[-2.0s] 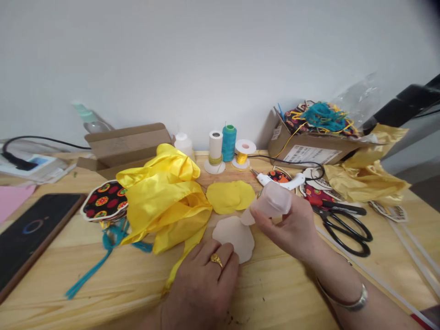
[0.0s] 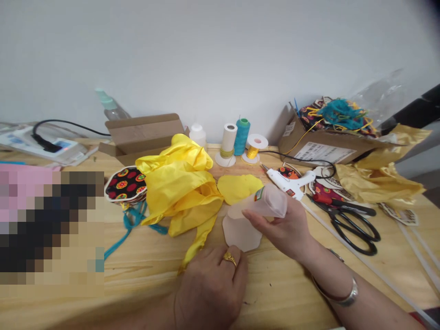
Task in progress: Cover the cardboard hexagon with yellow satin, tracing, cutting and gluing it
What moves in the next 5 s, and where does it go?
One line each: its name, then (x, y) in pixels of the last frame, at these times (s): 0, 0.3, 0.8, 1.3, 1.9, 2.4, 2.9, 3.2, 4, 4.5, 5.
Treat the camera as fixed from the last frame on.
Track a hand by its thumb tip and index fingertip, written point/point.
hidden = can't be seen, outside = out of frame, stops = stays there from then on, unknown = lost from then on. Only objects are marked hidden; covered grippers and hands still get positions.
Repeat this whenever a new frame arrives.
translucent glue bottle: (263, 204) (263, 204) (260, 213) (260, 213) (261, 210) (272, 200) (263, 207) (269, 209) (263, 213) stops
left hand: (240, 262)/(244, 260) (239, 266)/(245, 263) (240, 267)/(245, 266) (241, 264)/(243, 269) (240, 264)/(244, 265) (239, 255)/(240, 267) (239, 249)/(234, 252) (236, 250)/(224, 193) (230, 240)/(225, 186) (221, 240)/(226, 187) (221, 241)/(224, 189)
right hand: (246, 209)/(257, 210) (245, 210)/(256, 211) (240, 219)/(254, 220) (240, 221)/(254, 222) (243, 218)/(257, 222) (254, 209)/(262, 209) (246, 216)/(257, 215) (251, 219)/(262, 217) (243, 226)/(258, 221) (241, 227)/(255, 224) (241, 229)/(255, 224)

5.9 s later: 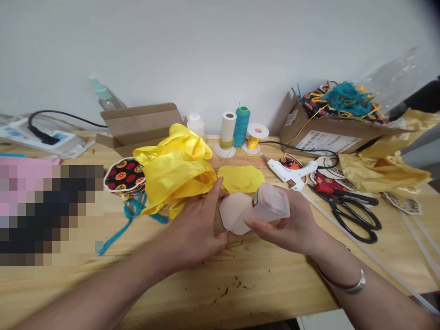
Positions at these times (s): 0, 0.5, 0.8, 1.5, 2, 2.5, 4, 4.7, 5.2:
translucent glue bottle: (267, 204) (271, 206) (270, 208) (281, 200) (286, 191) (284, 191) (267, 194) (271, 191) (273, 192)
right hand: (247, 219)/(256, 213) (251, 220)/(260, 213) (248, 224)/(259, 216) (263, 213)/(273, 213) (269, 200)/(278, 202) (268, 198)/(278, 201) (250, 204)/(260, 201) (252, 199)/(265, 200) (252, 203)/(264, 202)

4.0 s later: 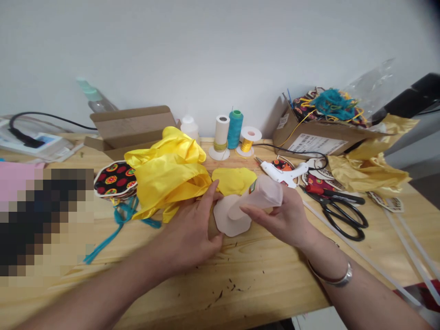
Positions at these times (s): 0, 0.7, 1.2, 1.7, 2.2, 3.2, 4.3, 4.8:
translucent glue bottle: (259, 196) (263, 193) (265, 194) (267, 193) (264, 197) (273, 200) (325, 152) (282, 153)
right hand: (243, 206)/(253, 203) (245, 201)/(257, 201) (245, 205)/(256, 204) (248, 202)/(259, 204) (246, 208)/(255, 206) (254, 212)/(263, 213) (360, 146)/(325, 140) (280, 157)/(271, 145)

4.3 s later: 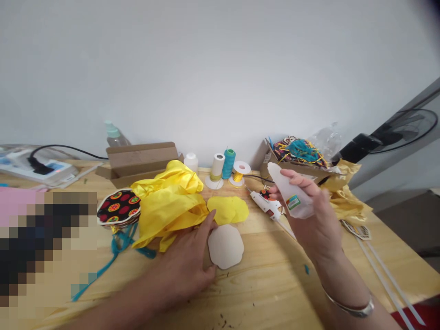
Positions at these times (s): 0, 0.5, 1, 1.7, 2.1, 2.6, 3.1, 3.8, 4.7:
translucent glue bottle: (290, 193) (265, 191) (238, 178) (230, 178) stops
yellow satin cutout: (222, 210) (222, 210) (222, 210) (222, 210) (219, 209) (229, 216) (227, 231) (226, 232) (228, 239)
left hand: (209, 264)/(213, 213) (211, 267)/(215, 215) (211, 275)/(218, 220) (204, 242)/(205, 212) (202, 238)/(202, 210) (207, 222)/(208, 209) (214, 227)/(223, 216) (212, 228)/(223, 216) (215, 230)/(224, 218)
right hand: (310, 191)/(292, 183) (264, 193)/(258, 182) (232, 184)/(233, 173) (227, 185)/(231, 175) (216, 223)/(217, 224) (237, 205)/(237, 209) (240, 215)/(240, 219) (243, 205)/(233, 228) (242, 203)/(237, 223)

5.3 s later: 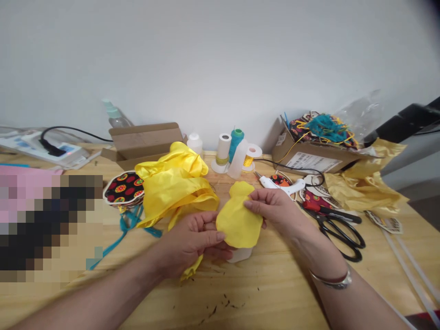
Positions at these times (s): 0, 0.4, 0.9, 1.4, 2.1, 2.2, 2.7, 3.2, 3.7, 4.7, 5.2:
yellow satin cutout: (239, 223) (235, 220) (235, 219) (238, 224) (241, 239) (242, 242) (239, 239) (237, 238) stops
left hand: (231, 234)/(238, 222) (226, 220)/(229, 208) (224, 217)/(227, 205) (225, 224)/(216, 199) (230, 239)/(235, 233) (231, 240)/(234, 239) (223, 239)/(230, 238) (222, 237)/(227, 242) (220, 237)/(225, 243) (220, 237)/(225, 239) (213, 230)/(219, 217)
right hand: (242, 204)/(246, 211) (244, 206)/(247, 213) (242, 203)/(247, 211) (246, 216)/(257, 221) (255, 228)/(257, 230) (255, 232)/(258, 233) (253, 230)/(257, 232) (250, 228)/(254, 232) (250, 228)/(254, 231) (249, 229)/(253, 231) (250, 225)/(253, 218)

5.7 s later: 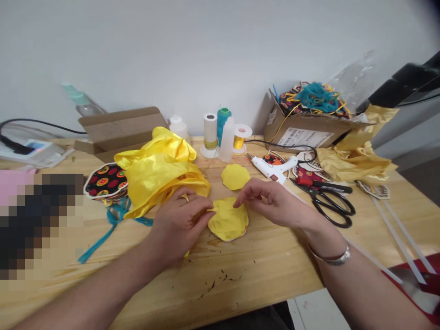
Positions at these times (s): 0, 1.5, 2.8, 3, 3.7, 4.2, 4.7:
yellow satin cutout: (228, 219) (228, 220) (227, 219) (227, 219) (227, 219) (226, 221) (221, 225)
left hand: (211, 209)/(214, 210) (223, 229)/(216, 228) (209, 205)/(213, 194) (204, 204)/(209, 192) (206, 204)/(209, 190) (211, 199)/(213, 192) (220, 217)/(226, 208)
right hand: (253, 202)/(239, 206) (231, 232)/(237, 222) (234, 225)/(229, 198) (235, 239)/(222, 195) (236, 244)/(217, 193) (233, 243)/(215, 192) (231, 256)/(220, 184)

